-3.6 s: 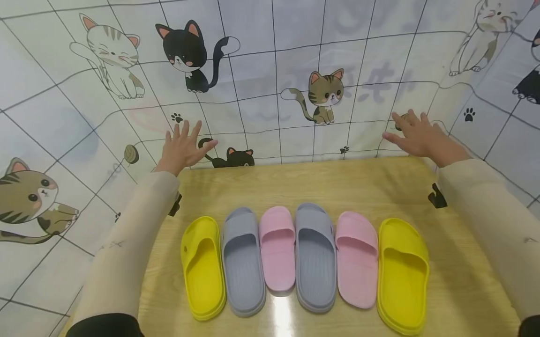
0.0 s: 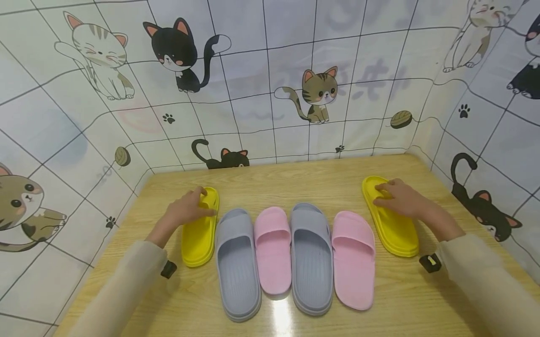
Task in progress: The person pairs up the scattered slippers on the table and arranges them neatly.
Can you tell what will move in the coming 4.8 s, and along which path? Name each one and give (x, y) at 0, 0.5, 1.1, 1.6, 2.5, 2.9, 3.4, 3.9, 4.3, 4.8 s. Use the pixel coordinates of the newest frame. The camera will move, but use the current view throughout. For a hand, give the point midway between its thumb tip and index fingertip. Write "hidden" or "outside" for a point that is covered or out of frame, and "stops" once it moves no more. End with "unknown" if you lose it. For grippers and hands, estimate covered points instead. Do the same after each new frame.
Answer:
yellow slipper: (391, 216) (391, 216) (390, 210) (389, 198) (385, 186) (384, 183) stops
right hand: (378, 194) (375, 202) (376, 196) (377, 186) (377, 175) (378, 172) (380, 172) (381, 180) stops

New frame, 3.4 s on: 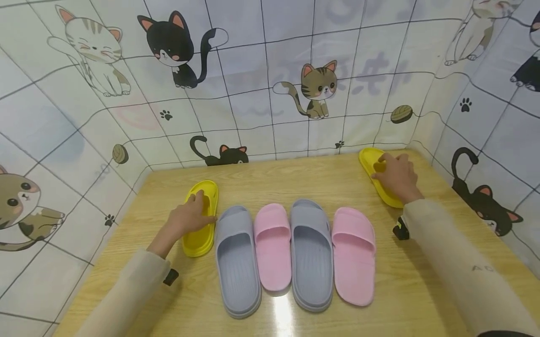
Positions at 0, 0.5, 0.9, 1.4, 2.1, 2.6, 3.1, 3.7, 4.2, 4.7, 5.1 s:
yellow slipper: (200, 218) (199, 218) (199, 218) (200, 217) (200, 207) (203, 198) (203, 197) (207, 192) (216, 190) (223, 188) (227, 186)
left hand: (212, 206) (212, 207) (212, 207) (212, 204) (212, 195) (214, 186) (218, 188) (221, 184) (229, 181) (236, 180) (241, 178)

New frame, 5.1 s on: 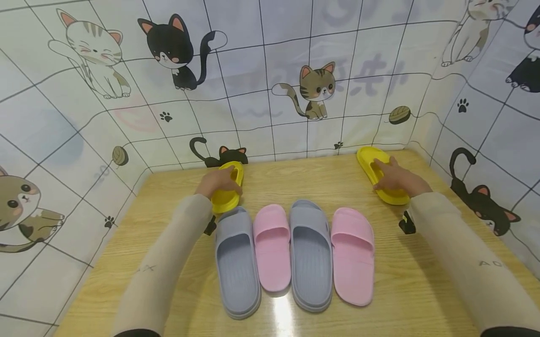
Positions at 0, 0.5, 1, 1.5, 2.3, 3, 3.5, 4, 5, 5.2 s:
yellow slipper: (227, 187) (233, 186) (237, 186) (242, 185) (249, 185) (253, 184) (257, 184) (261, 183) (267, 183) (268, 182)
left hand: (240, 179) (246, 179) (251, 178) (255, 177) (263, 177) (268, 176) (271, 176) (274, 175) (282, 174) (283, 173)

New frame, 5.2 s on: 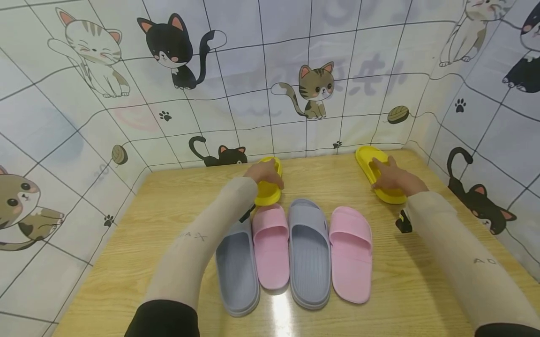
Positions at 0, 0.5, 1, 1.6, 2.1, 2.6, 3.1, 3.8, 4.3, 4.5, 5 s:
yellow slipper: (267, 182) (272, 182) (276, 181) (281, 181) (286, 182) (292, 181) (299, 180) (314, 181) (321, 180) (324, 181) (333, 179)
left hand: (282, 173) (286, 173) (290, 173) (295, 172) (299, 172) (303, 170) (312, 169) (326, 168) (333, 168) (335, 169) (342, 176)

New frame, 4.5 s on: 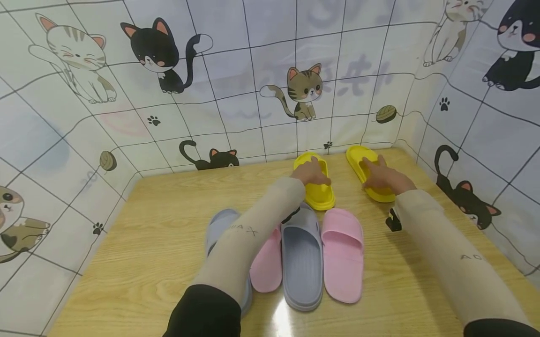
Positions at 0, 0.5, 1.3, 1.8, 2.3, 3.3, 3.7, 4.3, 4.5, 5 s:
yellow slipper: (315, 182) (323, 179) (341, 179) stops
pink slipper: (267, 251) (267, 251) (267, 251) (267, 251) (267, 251) (267, 251) (263, 249) (260, 252) (257, 255) (255, 251)
left hand: (325, 169) (332, 176) (345, 176) (349, 180) (319, 167) (264, 216) (262, 221) (259, 226) (255, 228) (253, 225)
right hand: (368, 172) (368, 172) (368, 172) (370, 170) (365, 150) (336, 225) (334, 228) (325, 231) (322, 232) (330, 223)

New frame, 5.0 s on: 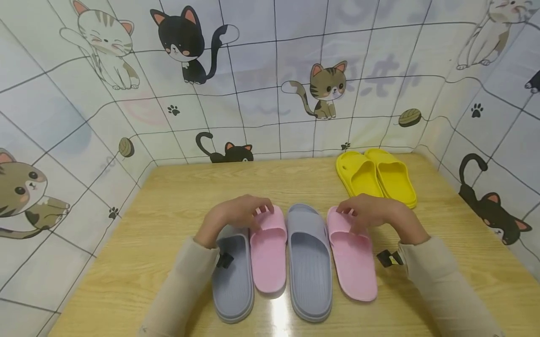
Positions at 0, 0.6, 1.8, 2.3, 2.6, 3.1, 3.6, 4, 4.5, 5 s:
pink slipper: (268, 248) (267, 238) (268, 231) (267, 226) (267, 222) (266, 218) (267, 214) stops
pink slipper: (351, 252) (347, 238) (344, 230) (342, 226) (340, 223) (338, 217) (336, 213) (335, 211) (332, 205) (331, 204)
left hand: (268, 222) (269, 214) (277, 263) (277, 251) (276, 245) (277, 242) (278, 236) (277, 236) (277, 235) (278, 232)
right hand: (348, 226) (343, 212) (340, 250) (341, 254) (338, 247) (338, 235) (336, 233) (336, 231) (339, 227) (336, 226)

